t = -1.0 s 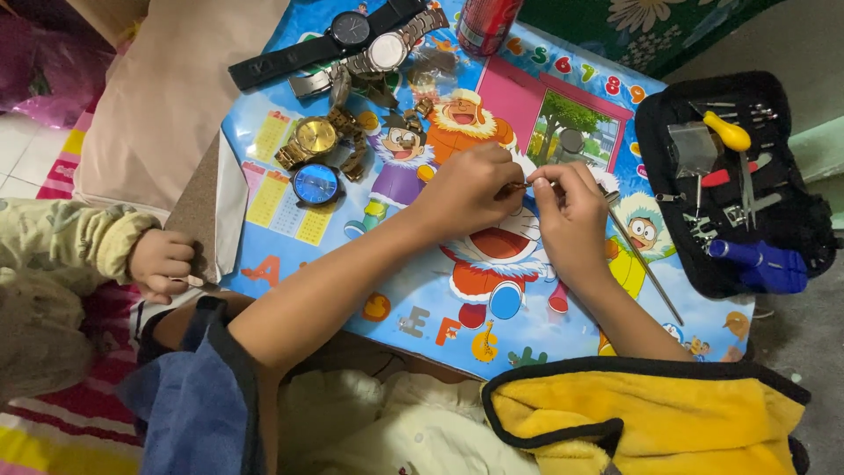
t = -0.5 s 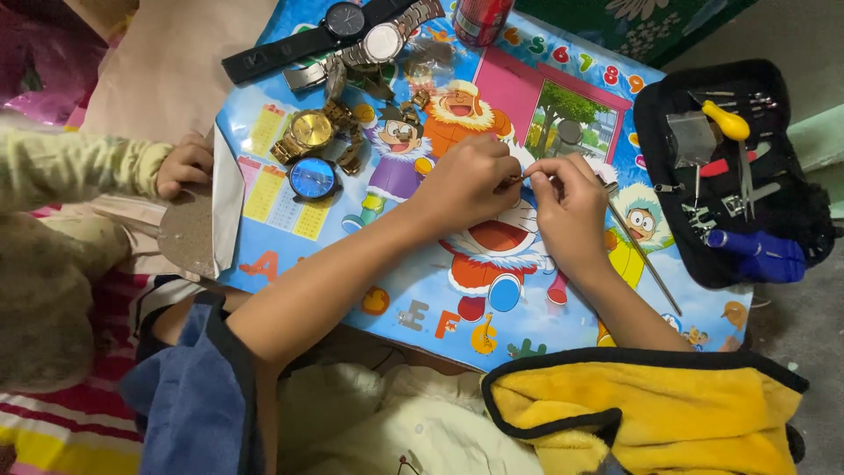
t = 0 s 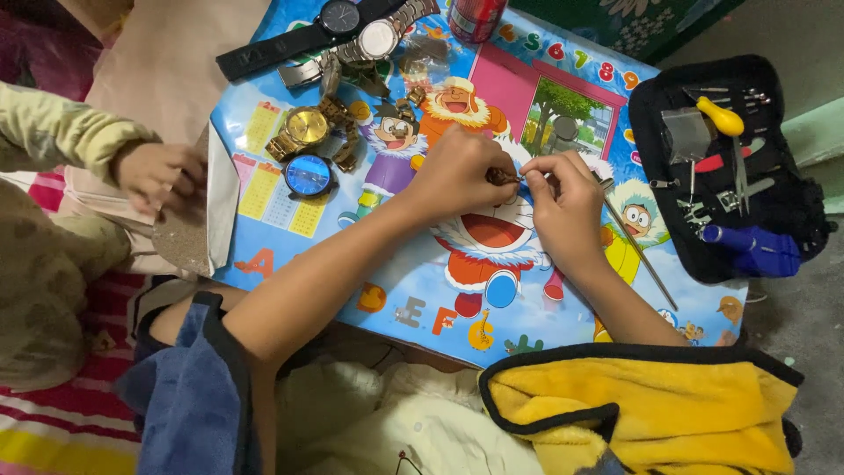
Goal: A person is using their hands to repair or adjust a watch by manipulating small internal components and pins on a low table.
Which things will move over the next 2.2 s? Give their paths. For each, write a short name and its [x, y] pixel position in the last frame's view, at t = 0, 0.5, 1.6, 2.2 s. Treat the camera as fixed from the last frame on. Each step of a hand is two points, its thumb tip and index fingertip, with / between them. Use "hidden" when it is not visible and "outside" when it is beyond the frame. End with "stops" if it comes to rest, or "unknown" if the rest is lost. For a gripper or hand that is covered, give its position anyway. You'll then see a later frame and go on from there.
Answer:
small gold watch with exposed mechanism: [501, 177] [499, 176] [494, 174] [497, 158]
left hand: [515, 187]/[514, 174] [519, 192]/[512, 176] [518, 195]/[512, 185] [522, 171]/[518, 168]
right hand: [536, 168]/[524, 171] [534, 170]/[522, 176] [530, 177]/[517, 183] [513, 182]/[527, 151]

